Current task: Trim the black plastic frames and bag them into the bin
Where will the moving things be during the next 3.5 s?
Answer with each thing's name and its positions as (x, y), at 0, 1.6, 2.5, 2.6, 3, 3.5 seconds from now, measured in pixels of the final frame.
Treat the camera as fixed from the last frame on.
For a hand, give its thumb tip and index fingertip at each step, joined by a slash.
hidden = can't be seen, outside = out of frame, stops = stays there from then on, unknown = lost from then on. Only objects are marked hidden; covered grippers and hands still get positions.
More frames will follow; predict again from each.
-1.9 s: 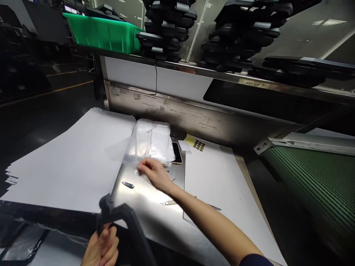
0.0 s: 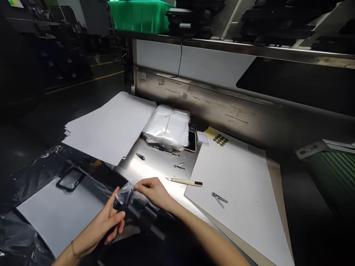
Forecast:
black plastic frame: (132, 220) (108, 233) (114, 240) (114, 240) (117, 243) (108, 216)
clear plastic bag: (136, 203) (128, 231) (134, 236) (133, 239) (123, 239) (105, 222)
left hand: (123, 207)/(119, 188) (110, 215)/(110, 235) (111, 247)/outside (109, 249)/outside (117, 212)/(125, 220) (99, 239)/(99, 228)
right hand: (135, 184)/(135, 193) (142, 231)/(136, 232) (154, 218)/(147, 221) (152, 218)/(146, 222) outside (117, 215)/(111, 223)

